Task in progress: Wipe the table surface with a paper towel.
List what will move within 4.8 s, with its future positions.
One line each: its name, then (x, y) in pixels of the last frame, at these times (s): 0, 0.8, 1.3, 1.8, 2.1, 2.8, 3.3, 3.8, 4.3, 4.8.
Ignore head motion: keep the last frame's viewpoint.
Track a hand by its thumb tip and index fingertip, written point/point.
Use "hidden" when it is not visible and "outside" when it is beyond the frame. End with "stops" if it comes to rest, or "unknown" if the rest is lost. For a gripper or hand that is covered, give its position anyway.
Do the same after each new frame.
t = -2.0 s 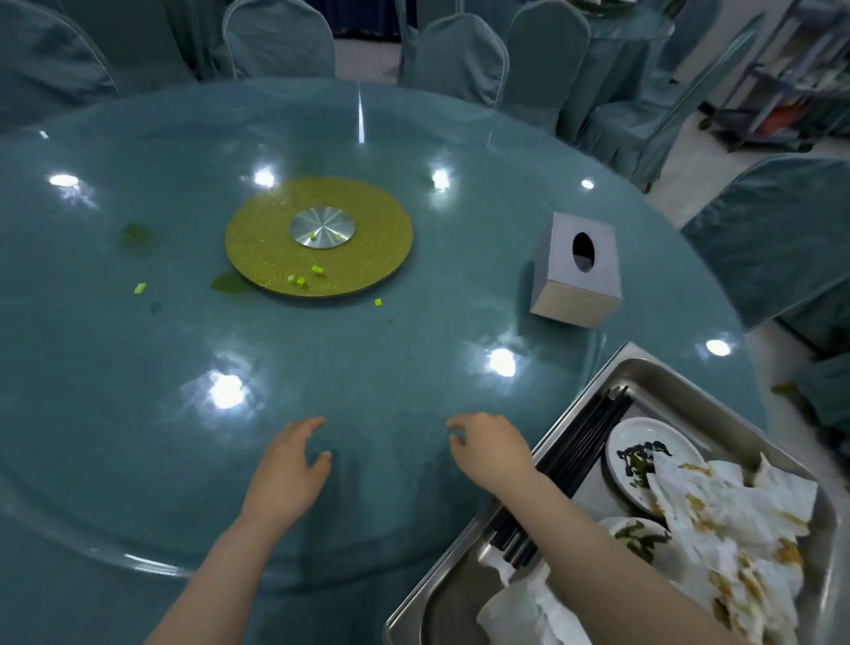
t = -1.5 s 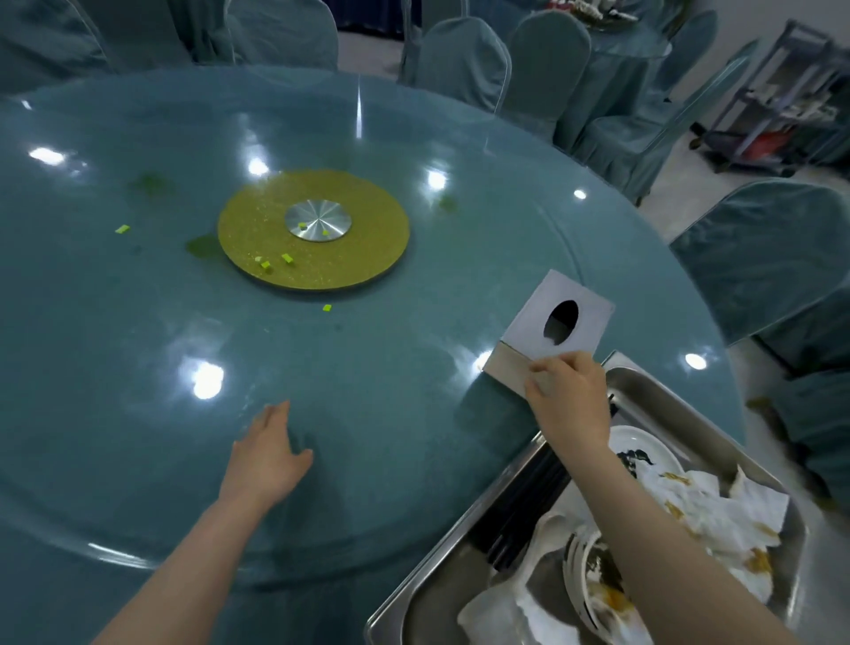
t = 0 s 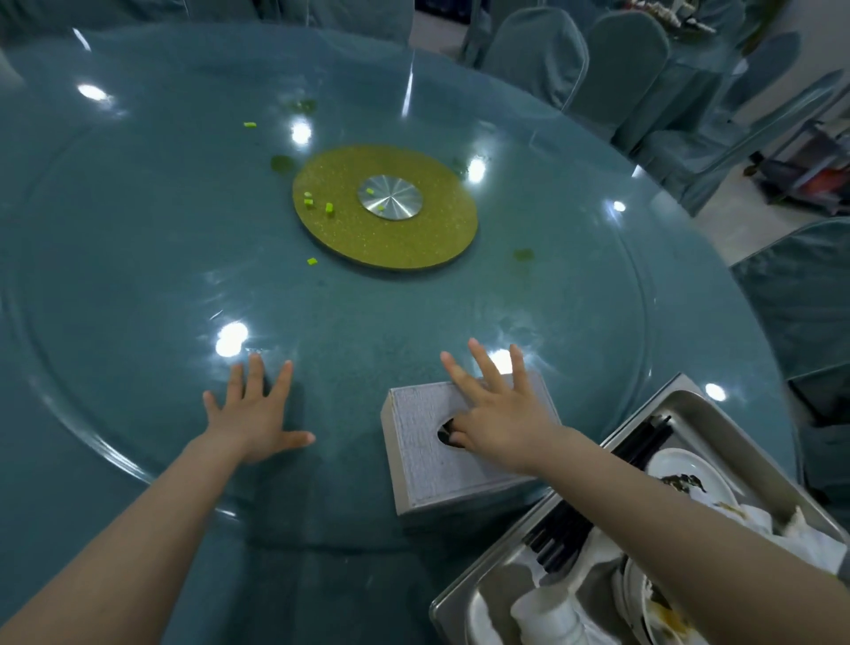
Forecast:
grey tissue box: (467, 442) (478, 440) (478, 440) (478, 440) (478, 440) (468, 452) (367, 461) (230, 429) (127, 234) (127, 234)
white paper towel: hidden hidden hidden (497, 418) (519, 403) (496, 424) (419, 441) (501, 407) (498, 366) (451, 355)
left hand: (316, 437)/(286, 359) (326, 443)/(294, 368) (324, 441)/(291, 366) (305, 418)/(289, 370) (418, 405)/(396, 351) (450, 497)/(429, 392) (351, 406)/(343, 393) (344, 361)/(328, 321) (377, 401)/(343, 335) (333, 412)/(282, 332)
right hand: (444, 432)/(460, 433) (473, 428)/(493, 418) (483, 426)/(495, 424) (536, 403)/(542, 402) (593, 395)/(574, 398) (537, 452)/(532, 451) (457, 465)/(458, 464) (547, 411)/(529, 391) (480, 402)/(465, 382) (435, 373)/(421, 363)

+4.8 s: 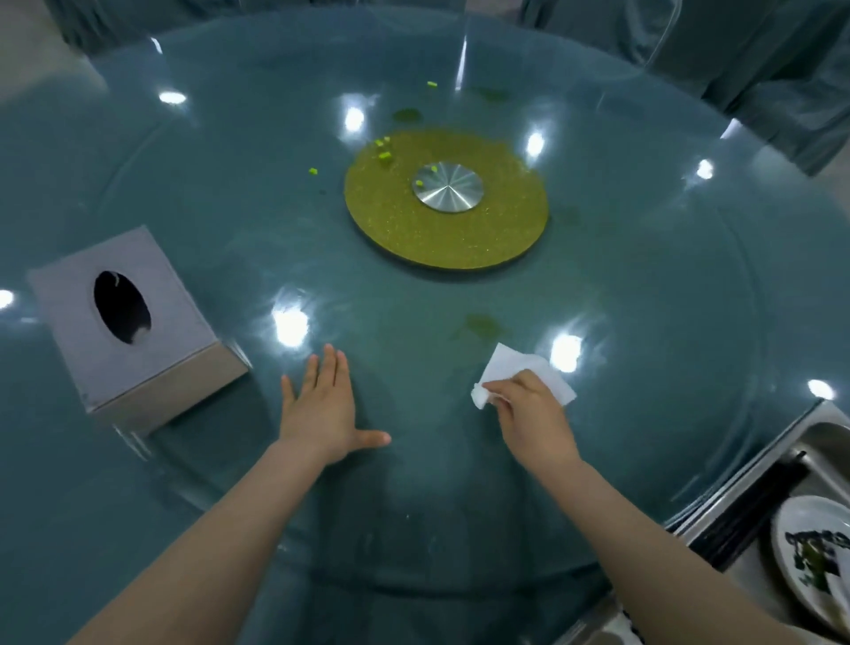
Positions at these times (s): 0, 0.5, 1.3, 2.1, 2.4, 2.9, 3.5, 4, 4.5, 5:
white paper towel: (521, 374) (479, 294) (392, 364) (352, 340) (367, 354) (346, 281) (386, 360) (542, 336) (517, 348) (460, 357)
left hand: (388, 435)/(334, 346) (346, 428)/(308, 332) (342, 426)/(305, 329) (339, 424)/(302, 326) (339, 421)/(302, 323) (324, 414)/(292, 315) (251, 374)/(246, 281) (434, 372)/(406, 292) (418, 345)/(380, 291) (440, 361)/(398, 286)
right hand: (502, 394)/(485, 381) (495, 300)/(495, 297) (423, 393)/(399, 380) (379, 364)/(357, 337) (390, 359)/(371, 348) (370, 303)/(353, 279) (415, 361)/(389, 360) (571, 335)/(551, 324) (538, 357)/(519, 343) (485, 369)/(459, 359)

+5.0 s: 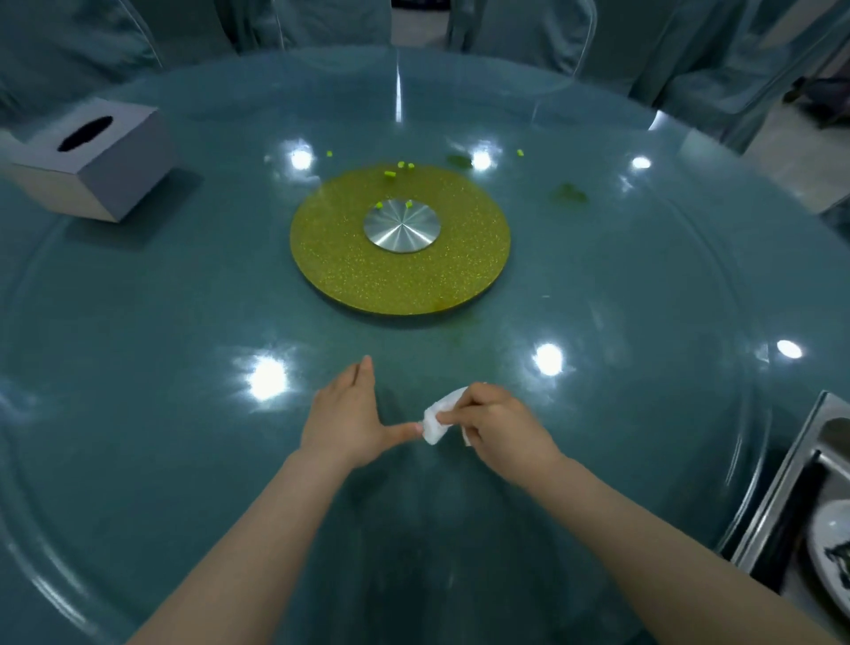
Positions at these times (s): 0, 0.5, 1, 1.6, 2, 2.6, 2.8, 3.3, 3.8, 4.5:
white paper towel: (444, 415) (458, 289) (359, 324) (388, 287) (344, 370) (346, 271) (335, 314) (376, 412) (607, 375) (493, 437)
left hand: (423, 426)/(363, 346) (385, 440)/(338, 343) (323, 435)/(305, 331) (285, 423)/(282, 319) (275, 419)/(275, 315) (286, 423)/(280, 318) (290, 425)/(285, 321) (312, 429)/(299, 327) (305, 426)/(295, 328) (407, 431)/(394, 336)
right hand: (473, 424)/(443, 418) (476, 296)/(465, 283) (389, 333)/(366, 324) (415, 298)/(395, 286) (374, 404)/(344, 393) (355, 284)/(347, 277) (351, 332)/(325, 320) (404, 426)/(372, 424) (624, 402)/(603, 388) (513, 452)/(484, 449)

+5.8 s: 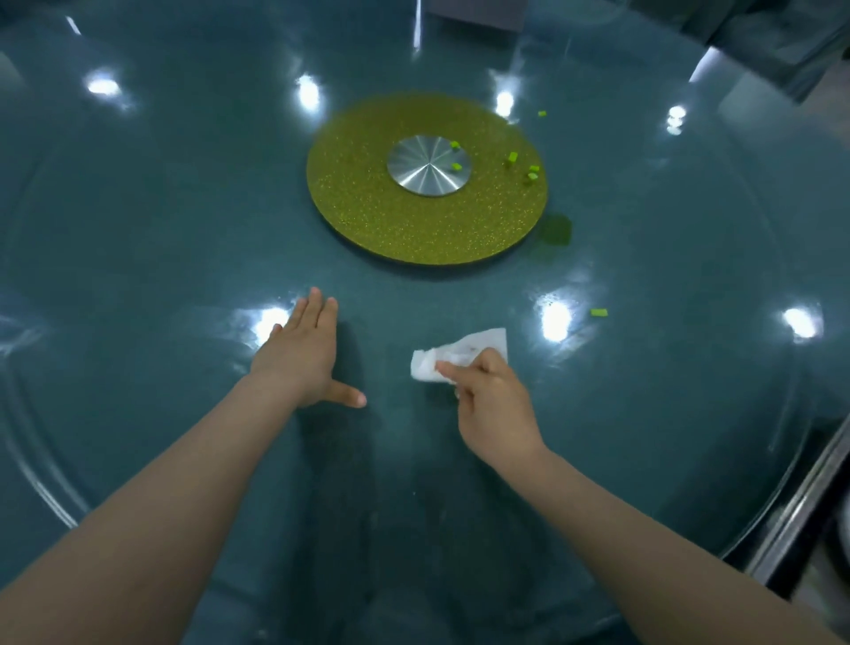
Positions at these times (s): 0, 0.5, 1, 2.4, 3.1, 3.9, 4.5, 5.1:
white paper towel: (458, 355) (496, 306) (402, 360) (452, 367) (451, 355) (427, 235) (372, 327) (358, 250)
left hand: (366, 403)/(329, 291) (347, 398)/(317, 287) (355, 401)/(323, 290) (410, 390)/(378, 294) (367, 364)/(347, 298) (388, 391)/(350, 291) (316, 374)/(308, 271) (263, 339)/(250, 259)
right hand: (463, 385)/(439, 363) (526, 316)/(506, 303) (426, 394)/(406, 383) (486, 379)/(454, 368) (475, 372)/(453, 355) (450, 256)/(434, 237) (410, 337)/(379, 331) (391, 278)/(355, 249)

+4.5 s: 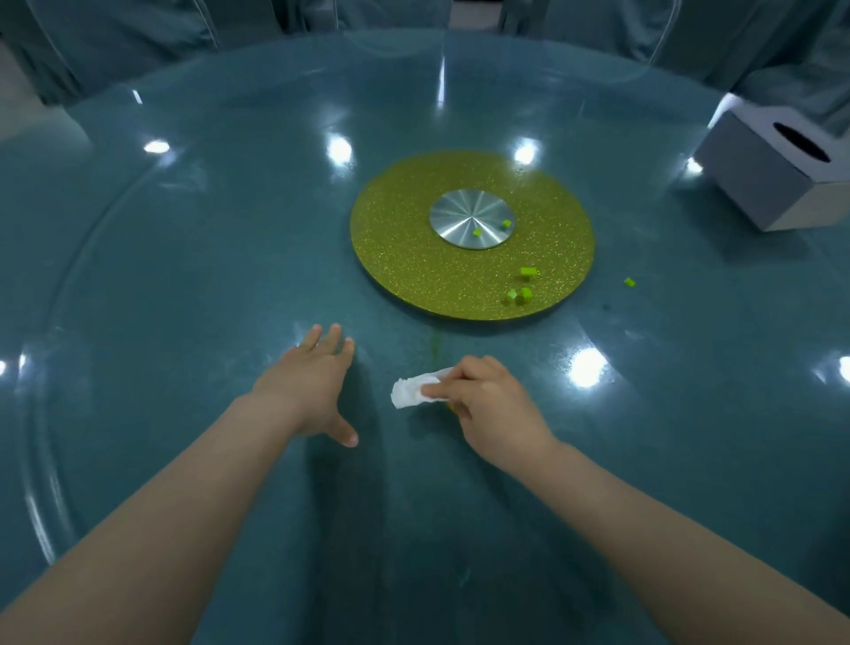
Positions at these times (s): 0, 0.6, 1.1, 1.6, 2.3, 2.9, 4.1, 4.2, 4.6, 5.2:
grey tissue box: (780, 166) (780, 166) (780, 166) (780, 166) (780, 166) (780, 166) outside outside outside outside
white paper towel: (420, 388) (403, 305) (438, 475) outside outside hidden hidden hidden hidden hidden
left hand: (359, 438)/(352, 327) (305, 399)/(296, 315) (363, 477)/(344, 382) (549, 604)/(563, 459) outside (797, 549)/(776, 429) (705, 473)/(681, 375) (727, 492)/(695, 388) (783, 546)/(728, 424) (783, 562)/(711, 411)
right hand: (459, 399)/(427, 392) (437, 334)/(400, 303) (503, 504)/(446, 501) outside outside outside (789, 391)/(837, 350) (782, 432)/(830, 391) (814, 493)/(803, 462) (744, 469)/(776, 407)

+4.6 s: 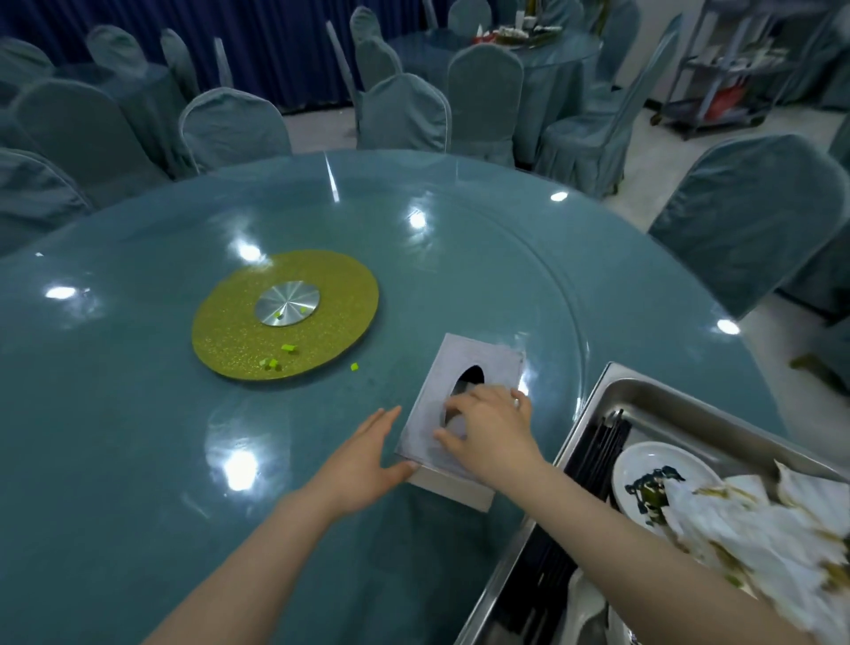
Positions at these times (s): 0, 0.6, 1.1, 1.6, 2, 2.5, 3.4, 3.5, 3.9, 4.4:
grey tissue box: (461, 418) (450, 441) (456, 436) (458, 432) (461, 427) (465, 418) (489, 382) stops
white paper towel: hidden hidden hidden hidden (457, 403) (461, 397) (360, 506) (363, 498) (342, 540) (346, 469)
left hand: (420, 461)/(399, 399) (430, 471)/(403, 394) (435, 464)/(406, 389) (440, 459)/(409, 387) (445, 449)/(412, 380) (457, 436)/(424, 363) (347, 498)/(333, 501) (331, 499)/(320, 520) (308, 542)/(307, 542) (269, 484)/(273, 457)
right hand: (431, 424)/(444, 409) (449, 425)/(468, 379) (450, 419)/(471, 370) (458, 406)/(473, 387) (477, 368)/(486, 381) (494, 367)/(503, 376) (390, 472)/(393, 496) (385, 481)/(392, 498) (341, 547)/(340, 416) (363, 440)/(369, 442)

